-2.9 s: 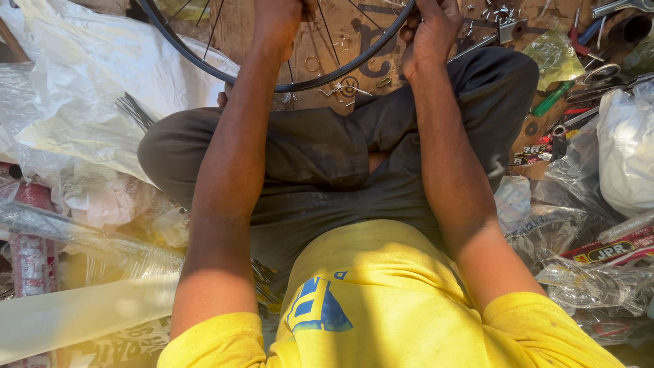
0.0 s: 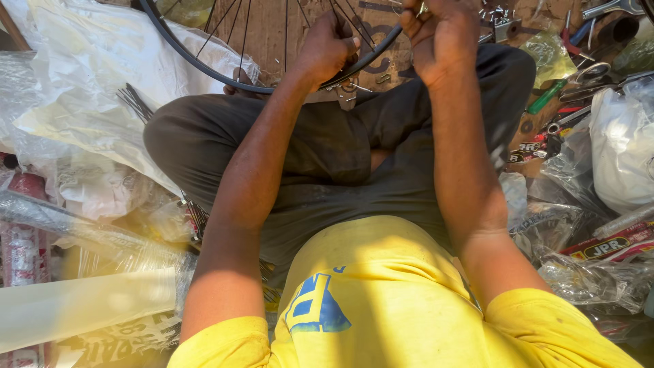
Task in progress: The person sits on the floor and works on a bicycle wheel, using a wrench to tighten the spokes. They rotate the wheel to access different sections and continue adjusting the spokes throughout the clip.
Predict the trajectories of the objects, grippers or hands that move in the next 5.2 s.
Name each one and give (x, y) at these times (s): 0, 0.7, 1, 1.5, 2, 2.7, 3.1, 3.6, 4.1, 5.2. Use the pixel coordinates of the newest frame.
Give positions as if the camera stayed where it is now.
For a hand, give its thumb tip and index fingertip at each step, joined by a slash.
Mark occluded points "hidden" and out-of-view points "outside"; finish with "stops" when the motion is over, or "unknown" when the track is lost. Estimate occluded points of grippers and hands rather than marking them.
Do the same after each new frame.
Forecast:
black spoked bicycle wheel: (271, 26) (276, 25) (273, 27) (272, 28) (271, 24) outside outside outside outside outside
handful of silver spoke nipples: (421, 10) hidden hidden hidden hidden hidden hidden hidden (427, 47) (413, 54)
left hand: (357, 37)/(346, 37) (363, 27)/(358, 33) (361, 25)/(355, 31) (361, 24)/(356, 35) (357, 15)/(351, 24) (369, 44)/(362, 45) (364, 46)/(360, 48) (369, 45)/(353, 53) (361, 50)/(358, 52) (386, 30)/(380, 21)
right hand: outside (365, 62)/(371, 59) (362, 60)/(369, 60) (361, 61)/(368, 62) (361, 54)/(378, 52) (367, 63)/(379, 57) (369, 61)/(377, 56) (372, 65)/(376, 60) (432, 30)/(429, 24) (429, 31)/(431, 22)

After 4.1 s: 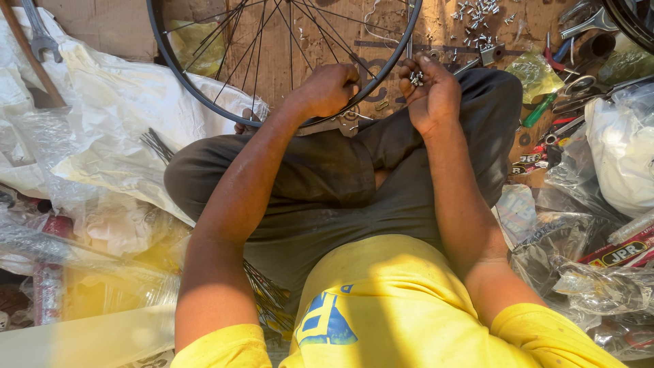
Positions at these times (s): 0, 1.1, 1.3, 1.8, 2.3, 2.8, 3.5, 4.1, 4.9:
black spoked bicycle wheel: (283, 36) (279, 32) (283, 32) (275, 36) stops
handful of silver spoke nipples: (416, 78) (405, 85) (407, 84) (404, 86) hidden hidden hidden hidden hidden
left hand: (356, 85)/(353, 87) (377, 66)/(371, 59) (385, 59)/(376, 52) (378, 57)/(370, 68) (377, 59)/(374, 69) stops
right hand: (418, 63)/(416, 58) (417, 64)/(418, 56) (421, 59)/(419, 57) (408, 62)/(407, 57) (391, 78)/(389, 71) (382, 77)/(384, 73) (379, 76)/(386, 74) (386, 74)/(391, 67) (379, 79)/(386, 75)

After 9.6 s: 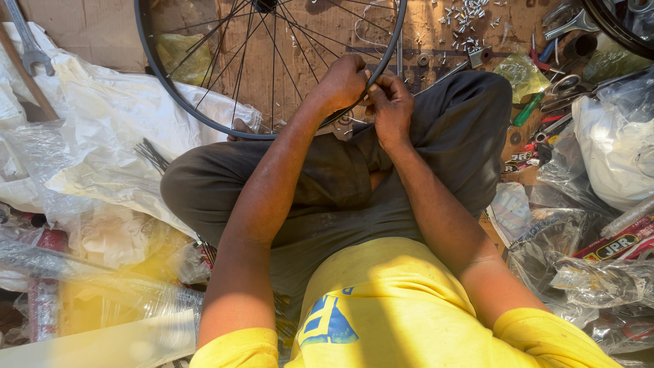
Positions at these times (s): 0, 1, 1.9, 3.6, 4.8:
black spoked bicycle wheel: (268, 40) (269, 47) (271, 53) (281, 47) (275, 46)
left hand: (371, 69)/(363, 74) (373, 67)/(363, 80) (364, 87)/(364, 80) (261, 26)/(256, 23) (251, 17)/(253, 23)
right hand: (369, 84)/(371, 79) (391, 80)/(389, 74) (381, 77)/(383, 81) outside (327, 67)/(332, 81)

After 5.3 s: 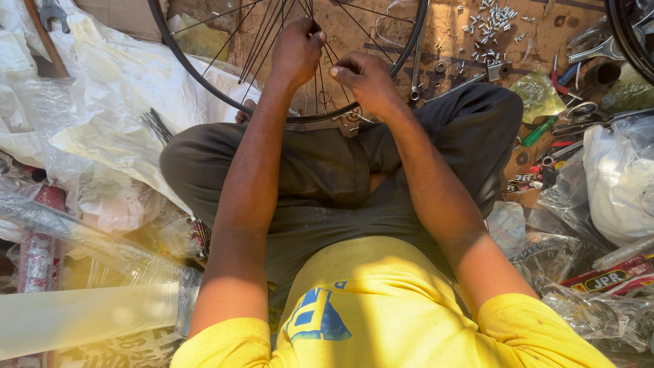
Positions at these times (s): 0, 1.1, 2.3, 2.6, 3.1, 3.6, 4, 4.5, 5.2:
black spoked bicycle wheel: (286, 33) (290, 26) (296, 18) (289, 21) (288, 29) (287, 32) (279, 29) (283, 27) (263, 40)
left hand: (321, 34)/(316, 32) (319, 45)/(317, 45) (296, 19)/(293, 24) (292, 24)/outside unknown
right hand: (332, 72)/(337, 72) (333, 76)/(332, 75) (341, 9)/(349, 25) (354, 44)/(367, 55) (354, 49)/(363, 58) (359, 53)/(365, 54) (370, 56)/(372, 46) (437, 8)/(437, 1) (370, 85)/(369, 82)

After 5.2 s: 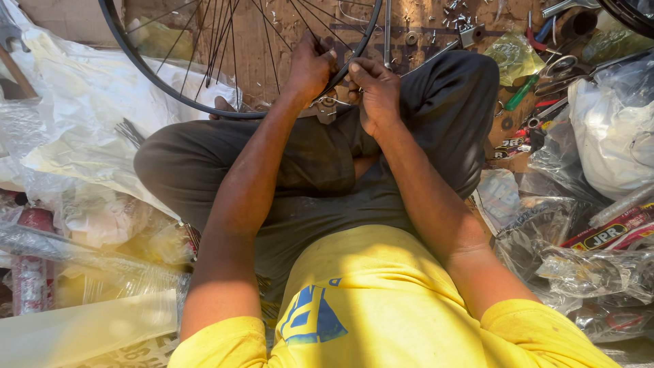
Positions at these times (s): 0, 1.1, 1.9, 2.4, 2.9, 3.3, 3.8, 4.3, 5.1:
black spoked bicycle wheel: (241, 31) (251, 40) (250, 42) (252, 39) (249, 34) (249, 33) (244, 37) (250, 44) (246, 43)
left hand: (335, 50)/(328, 44) (343, 51)/(333, 48) (341, 48)/(331, 48) (335, 75)/(337, 69) (343, 66)/(335, 69) (342, 67)/(329, 74) (334, 72)/(329, 73) (329, 86)/(325, 86) (347, 73)/(346, 63)
right hand: (355, 66)/(354, 63) (349, 74)/(352, 70) (347, 75)/(347, 71) (342, 83)/(345, 78) (343, 85)/(345, 81) (341, 86)/(343, 83) (341, 88)/(342, 86) (377, 56)/(376, 46) (387, 37)/(381, 34)

